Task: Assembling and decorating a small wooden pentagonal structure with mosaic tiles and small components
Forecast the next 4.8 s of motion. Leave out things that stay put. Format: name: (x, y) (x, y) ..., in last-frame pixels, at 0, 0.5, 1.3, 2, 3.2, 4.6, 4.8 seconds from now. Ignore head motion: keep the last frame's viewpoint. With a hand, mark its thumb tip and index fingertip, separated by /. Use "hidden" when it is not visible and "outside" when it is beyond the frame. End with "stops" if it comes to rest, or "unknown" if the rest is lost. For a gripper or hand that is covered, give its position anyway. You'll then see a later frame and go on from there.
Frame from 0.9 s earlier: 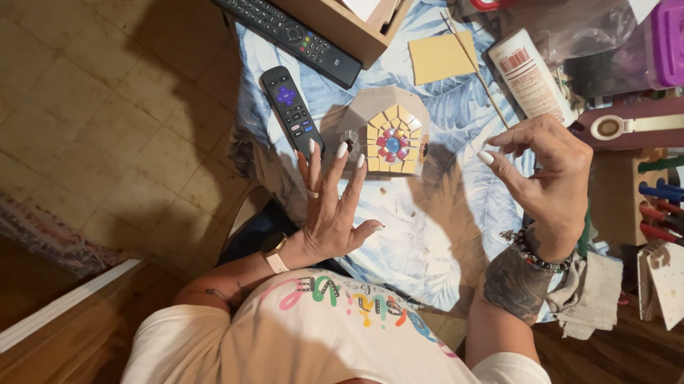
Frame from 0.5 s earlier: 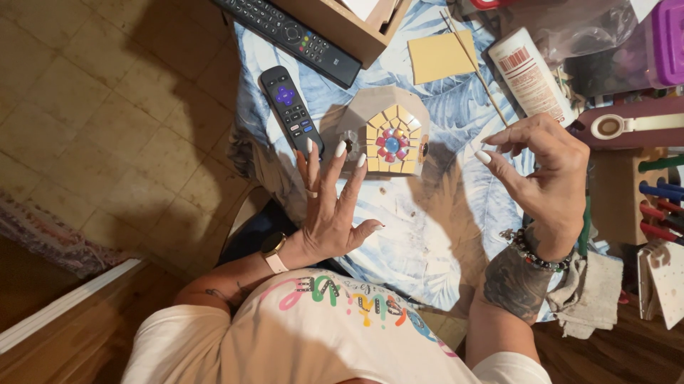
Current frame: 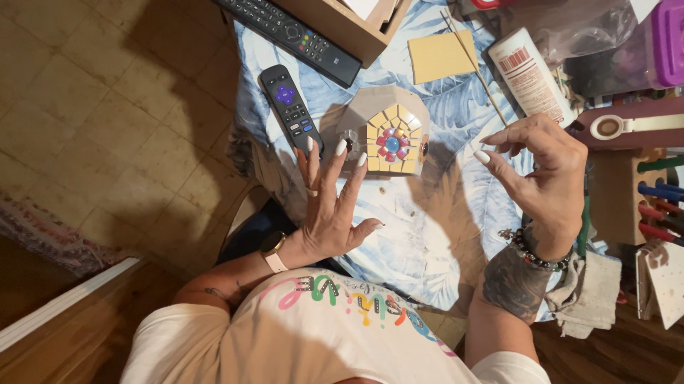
left hand: (379, 227)/(364, 161) (379, 226)/(364, 161) (373, 227)/(349, 164) (370, 228)/(354, 169) (364, 227)/(354, 173) stops
right hand: (477, 148)/(488, 144) (476, 148)/(488, 143) (473, 152)/(481, 144) (386, 174)/(402, 158) (496, 131)/(500, 127) (473, 133)/(479, 134) (542, 128)/(548, 131)

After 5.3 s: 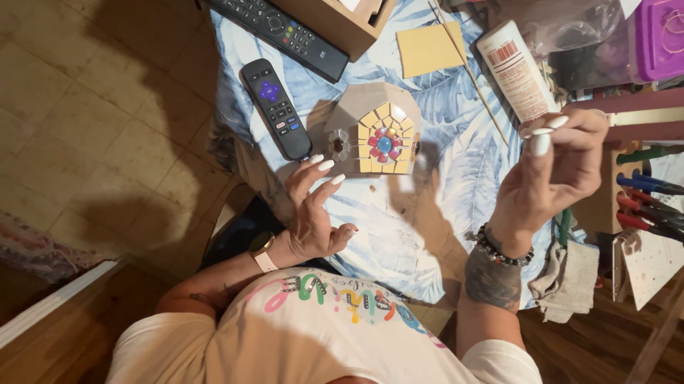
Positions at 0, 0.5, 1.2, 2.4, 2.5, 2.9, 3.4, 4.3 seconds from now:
small yellow mosaic tile: hidden hidden hidden (442, 202) (446, 209) (394, 234) (391, 240) (410, 242)
left hand: (350, 231)/(338, 180) (352, 230)/(344, 182) (348, 233)/(342, 185) (333, 249)/(333, 202) (334, 260)/(334, 225) (376, 252)/(383, 239) (396, 249)/(406, 234) (398, 262)/(407, 233)
right hand: (541, 136)/(546, 137) (369, 179)/(385, 164) (355, 174)/(366, 167) (436, 209)/(473, 203) (441, 216)/(474, 210) (403, 232)/(405, 222) (395, 238)/(420, 229) (412, 251)/(434, 244)

